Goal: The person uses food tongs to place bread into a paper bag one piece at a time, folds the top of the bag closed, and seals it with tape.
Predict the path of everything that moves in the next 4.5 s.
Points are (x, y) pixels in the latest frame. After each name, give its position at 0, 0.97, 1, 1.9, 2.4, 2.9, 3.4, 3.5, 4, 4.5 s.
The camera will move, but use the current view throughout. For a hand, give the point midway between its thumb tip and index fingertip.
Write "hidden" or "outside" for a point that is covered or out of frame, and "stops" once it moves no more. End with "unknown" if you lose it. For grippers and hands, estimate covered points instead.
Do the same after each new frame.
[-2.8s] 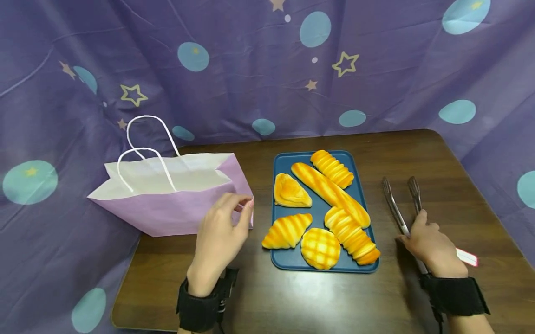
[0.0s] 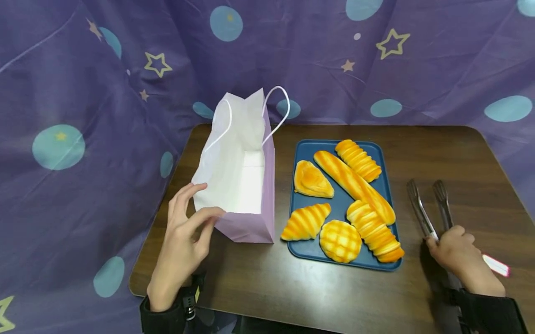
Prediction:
lilac paper bag with white handles: (238, 172) (239, 173) (239, 173) (234, 174) (234, 174) (234, 175) (234, 176) (233, 176) (235, 180) (236, 182)
metal food tongs: (438, 228) (415, 216) (413, 215) (401, 211) (404, 209) (420, 203) (422, 186) (422, 177) (389, 173) (337, 192)
long baguette: (355, 185) (355, 185) (355, 185) (352, 183) (355, 181) (364, 167) (363, 128) (364, 113) (324, 79) (277, 107)
left hand: (224, 218) (225, 213) (226, 213) (229, 214) (229, 213) (230, 211) (230, 213) (230, 213) (234, 214) (236, 215)
right hand: (453, 241) (430, 224) (429, 225) (416, 225) (418, 219) (432, 209) (435, 196) (435, 193) (399, 199) (349, 213)

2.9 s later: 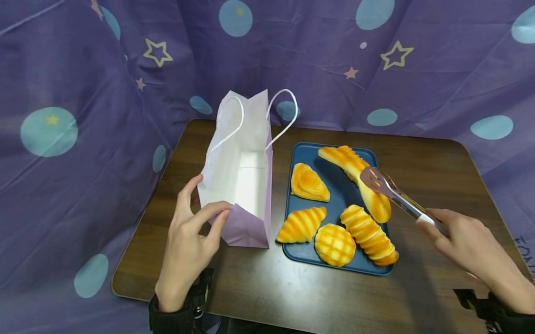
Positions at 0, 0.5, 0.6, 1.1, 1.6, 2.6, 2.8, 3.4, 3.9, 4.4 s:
lilac paper bag with white handles: (238, 174) (238, 176) (238, 176) (239, 180) (241, 183) stops
metal food tongs: (415, 212) (421, 195) (422, 187) (395, 182) (345, 197) (325, 201) (323, 202) (323, 203) (333, 217) (342, 199)
long baguette: (362, 173) (365, 135) (368, 120) (335, 84) (287, 108) (266, 134) (264, 139) (265, 146) (258, 164) (249, 175)
left hand: (234, 212) (234, 213) (234, 213) (237, 215) (240, 216) (245, 218) unknown
right hand: (426, 218) (432, 206) (433, 203) (404, 208) (356, 219) (331, 210) (328, 211) (326, 215) (326, 216) (341, 191)

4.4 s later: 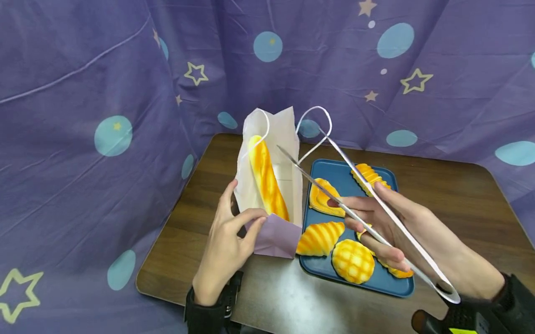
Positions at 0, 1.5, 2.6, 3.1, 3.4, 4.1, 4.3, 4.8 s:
metal food tongs: (364, 204) (376, 215) (367, 224) (369, 219) (376, 215) (424, 183) (443, 171) (412, 166)
triangular pastry: (324, 199) (324, 199) (324, 199) (332, 192) (335, 185) (358, 138) (372, 117) (328, 93)
right hand: (363, 196) (385, 217) (378, 228) (383, 227) (390, 226) (435, 190) (457, 177) (423, 175)

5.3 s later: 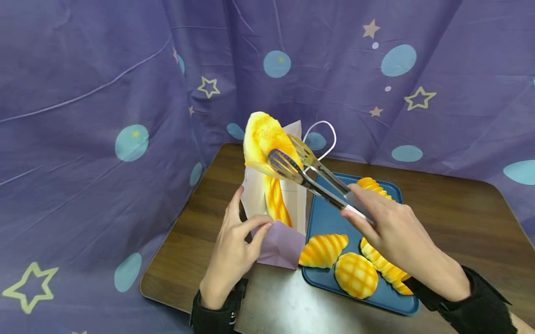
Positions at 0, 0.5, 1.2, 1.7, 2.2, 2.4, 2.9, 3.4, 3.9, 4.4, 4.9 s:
metal food tongs: (339, 197) (339, 210) (338, 214) (341, 218) (362, 210) (382, 204) (423, 206) (416, 214) (412, 221) stops
triangular pastry: (268, 146) (275, 163) (277, 171) (278, 176) (272, 204) stops
right hand: (350, 201) (348, 217) (350, 221) (350, 220) (370, 215) (395, 208) (430, 208) (430, 219) (426, 227) stops

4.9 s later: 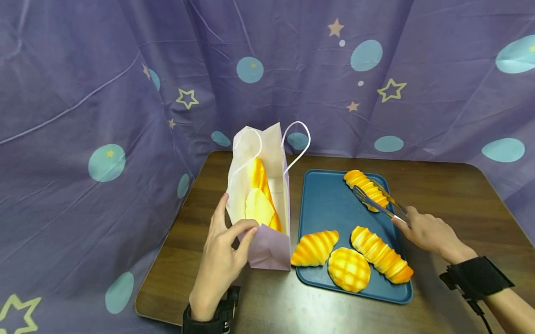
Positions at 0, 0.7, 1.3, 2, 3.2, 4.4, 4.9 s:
lilac paper bag with white handles: (261, 199) (262, 199) (261, 200) (260, 205) (261, 209) stops
metal food tongs: (395, 212) (399, 203) (400, 184) (401, 170) (340, 180) (303, 176) (305, 178)
small ridged bread roll: (367, 189) (367, 177) (356, 149) (346, 129) (279, 134) (265, 140) (258, 184)
right hand: (410, 217) (411, 209) (411, 189) (412, 175) (350, 181) (311, 181) (312, 183)

